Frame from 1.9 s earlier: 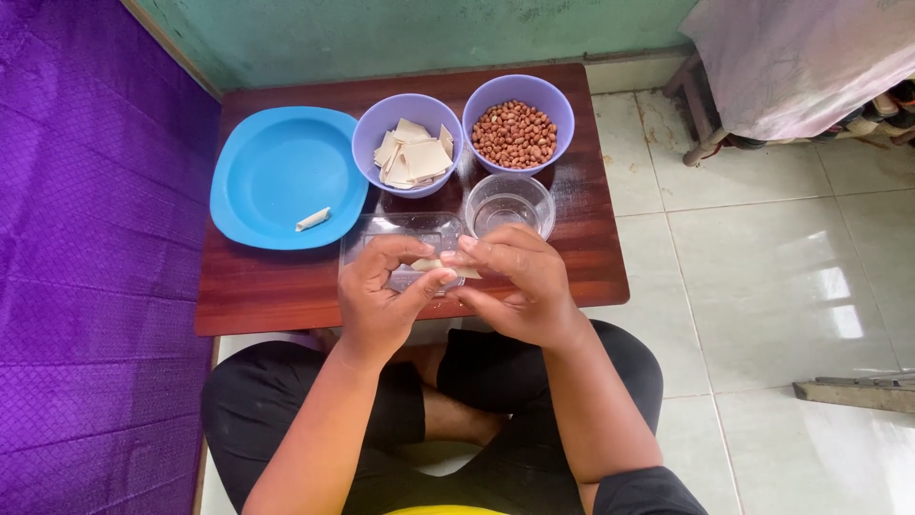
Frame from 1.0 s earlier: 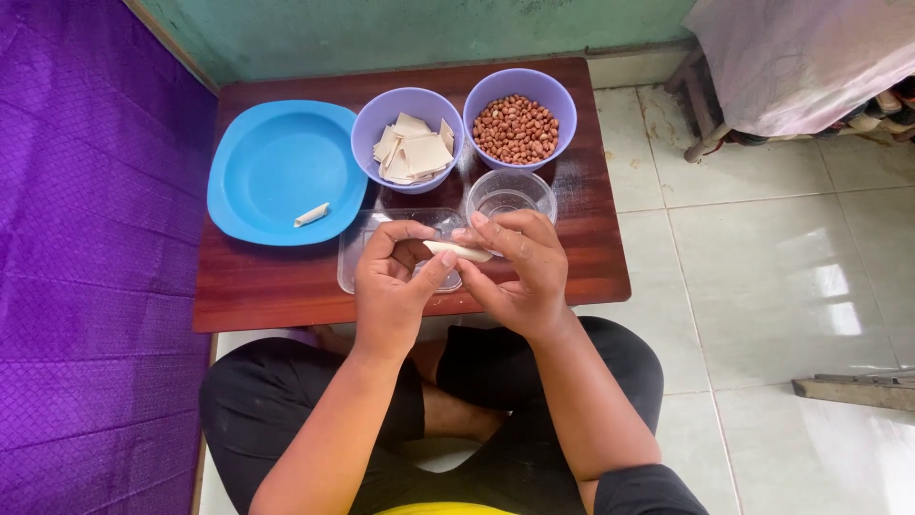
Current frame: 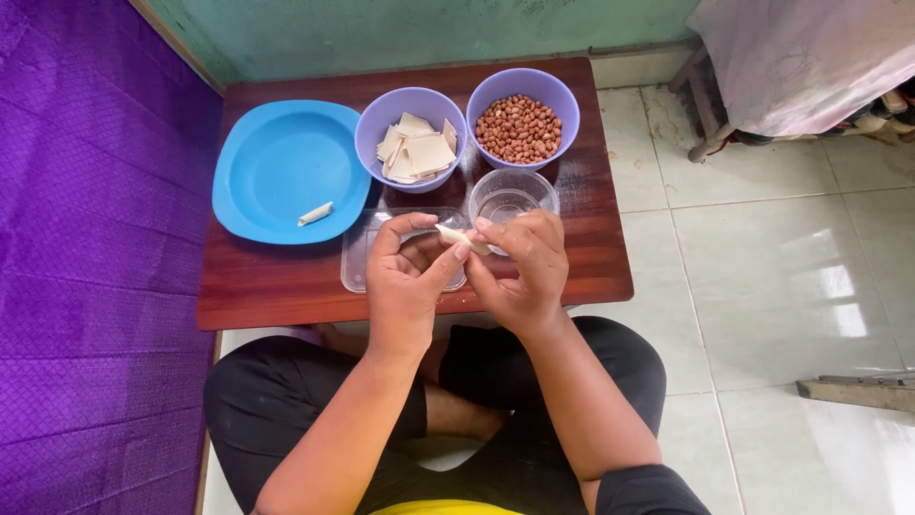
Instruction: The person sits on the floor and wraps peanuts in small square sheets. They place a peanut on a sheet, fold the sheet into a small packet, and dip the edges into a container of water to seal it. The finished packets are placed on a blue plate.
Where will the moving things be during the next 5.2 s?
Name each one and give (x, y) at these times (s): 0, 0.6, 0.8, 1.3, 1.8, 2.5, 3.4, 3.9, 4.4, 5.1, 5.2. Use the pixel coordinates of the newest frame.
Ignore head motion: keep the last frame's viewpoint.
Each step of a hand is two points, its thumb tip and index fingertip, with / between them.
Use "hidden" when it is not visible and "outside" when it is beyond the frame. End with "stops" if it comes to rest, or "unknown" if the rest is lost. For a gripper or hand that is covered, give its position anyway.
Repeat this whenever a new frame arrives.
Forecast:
rolled cream pastry wrapper: (460, 239) (448, 235) (464, 246) (475, 253) (474, 251) (479, 253) (483, 252) (486, 249) (462, 280) (439, 320) (439, 335)
left hand: (467, 251)/(433, 220) (454, 238)/(429, 224) (466, 239)/(454, 232) (476, 243)/(449, 235) (475, 245)/(443, 232) (476, 249)/(447, 238) (482, 248)/(461, 242) (477, 243)/(467, 233) (459, 278)/(439, 255) (439, 335)/(405, 309) (441, 346)/(426, 330)
right hand: (463, 241)/(476, 220) (477, 248)/(494, 205) (467, 254)/(491, 214) (469, 256)/(487, 239) (479, 263)/(497, 240) (484, 262)/(500, 231) (461, 254)/(496, 210) (473, 249)/(497, 196) (456, 283)/(478, 206) (451, 318)/(447, 209) (454, 332)/(442, 214)

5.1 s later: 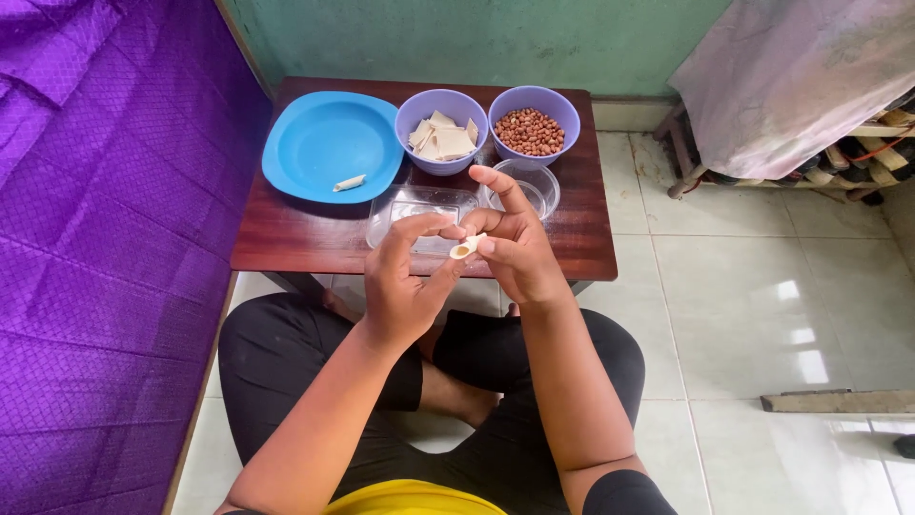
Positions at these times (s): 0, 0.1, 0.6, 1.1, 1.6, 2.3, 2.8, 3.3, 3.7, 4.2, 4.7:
rolled cream pastry wrapper: (467, 246) (468, 254) (464, 286) (469, 286) (454, 254) (479, 192) (487, 187) (487, 198) (491, 202) stops
left hand: (468, 254)/(447, 222) (472, 257)/(464, 236) (468, 282)/(478, 267) (470, 286)/(472, 275) (451, 248)/(458, 241) (479, 182)/(481, 180) (482, 177)/(487, 172) (484, 189)/(487, 184) (488, 198)/(488, 196) stops
right hand: (476, 246)/(477, 166) (480, 254)/(474, 168) (481, 281)/(464, 173) (480, 282)/(460, 180) (499, 225)/(498, 166) (478, 232)/(496, 192) (482, 222)/(490, 185) (486, 215)/(502, 200) (487, 209)/(502, 205) (486, 202)/(503, 193) (481, 204)/(500, 193)

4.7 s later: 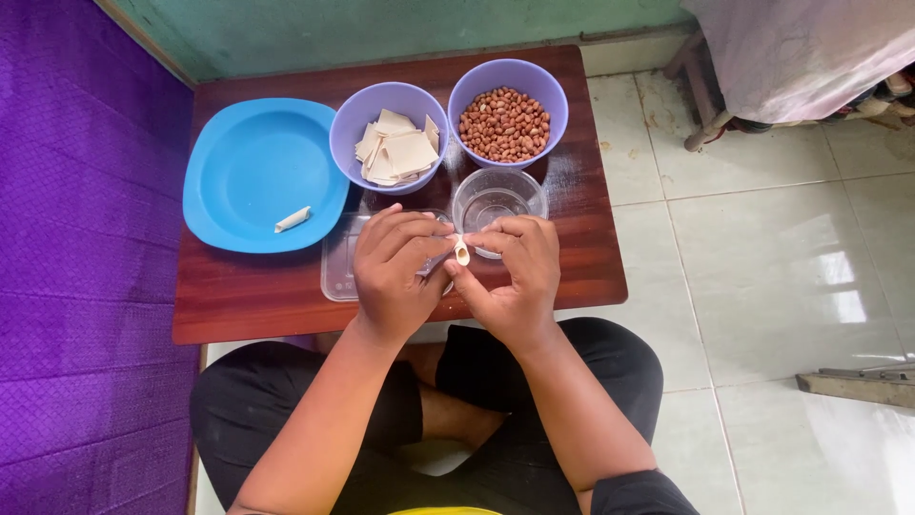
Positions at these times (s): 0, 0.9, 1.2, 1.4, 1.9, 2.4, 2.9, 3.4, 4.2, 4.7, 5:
left hand: (462, 240)/(456, 244) (458, 235)/(462, 227) (457, 233)/(463, 226) (462, 237)/(464, 229) (466, 248)/(465, 246) (471, 270)/(464, 259) (473, 264)/(470, 252) (466, 260)/(454, 245) (469, 265)/(460, 246) (461, 272)/(443, 250) (460, 272)/(443, 251)
right hand: (443, 256)/(466, 238) (451, 259)/(467, 240) (466, 255)/(475, 237) (457, 256)/(477, 235) (470, 248)/(481, 245) (475, 272)/(471, 266) (472, 261)/(472, 239) (453, 275)/(469, 249) (467, 270)/(480, 245) stops

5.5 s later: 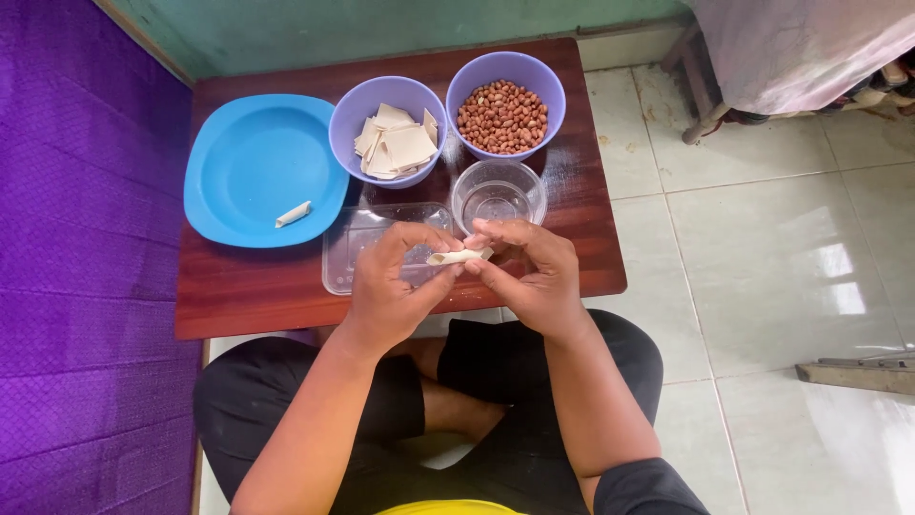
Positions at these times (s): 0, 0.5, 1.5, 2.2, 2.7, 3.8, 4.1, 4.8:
rolled cream pastry wrapper: (459, 256) (449, 267) (378, 329) (392, 333) (390, 337) (378, 310) (373, 309) (386, 300)
left hand: (459, 264)/(441, 252) (437, 282)/(423, 255) (353, 349)/(372, 335) (390, 344)/(394, 322) (395, 345)/(393, 332) (376, 314)/(377, 306) stops
right hand: (463, 263)/(474, 225) (455, 275)/(470, 231) (389, 349)/(385, 323) (397, 354)/(394, 338) (403, 356)/(391, 320) (379, 399)/(352, 343) (376, 391)/(356, 343) (420, 353)/(421, 294)

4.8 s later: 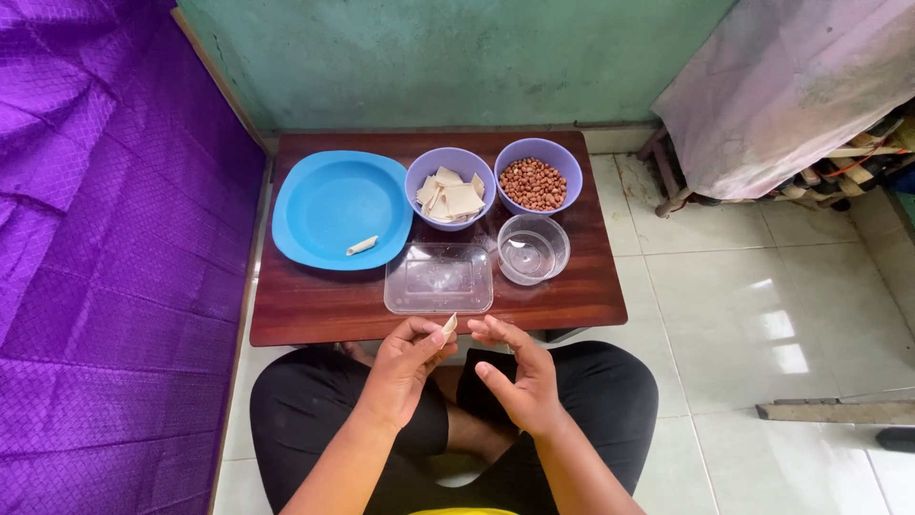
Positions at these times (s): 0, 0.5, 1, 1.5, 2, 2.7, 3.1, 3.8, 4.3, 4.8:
rolled cream pastry wrapper: (448, 328) (456, 321) (474, 343) (478, 362) (469, 368) (470, 369) (464, 364) (467, 363) (462, 366) (460, 366)
left hand: (437, 338)/(434, 332) (445, 324)/(445, 319) (467, 345)/(464, 339) (467, 369)/(465, 342) (474, 379)/(470, 341) (466, 377)/(464, 363) (464, 369)/(461, 360) (458, 368)/(452, 365) stops
right hand: (481, 370)/(487, 320) (469, 348)/(479, 309) (467, 353)/(477, 313) (470, 373)/(471, 346) (470, 379)/(471, 352) (468, 376)/(471, 343) (466, 377)/(465, 351) (466, 381)/(464, 333) (466, 380)/(460, 343) (471, 381)/(463, 344)

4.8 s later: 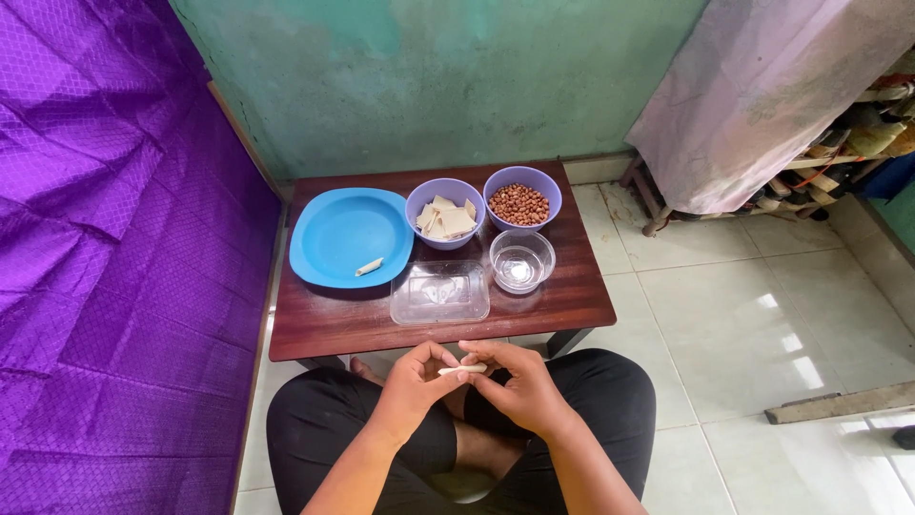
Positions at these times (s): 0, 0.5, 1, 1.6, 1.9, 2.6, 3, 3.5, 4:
rolled cream pastry wrapper: (462, 369) (458, 366) (456, 365) (442, 352) (438, 352) (432, 343) (434, 346) (436, 352) (449, 369)
left hand: (461, 376)/(452, 371) (458, 373)/(448, 364) (457, 372)/(449, 362) (438, 361)/(426, 346) (436, 361)/(427, 349) (426, 352)/(425, 332) (427, 352)/(425, 333) (434, 364)/(420, 337) (455, 385)/(446, 360)
right hand: (472, 380)/(462, 345) (469, 378)/(462, 335) (470, 376)/(459, 347) (461, 383)/(458, 343) (459, 384)/(454, 347) (448, 392)/(439, 352) (450, 390)/(439, 351) (457, 395)/(457, 351) (460, 389)/(461, 368)

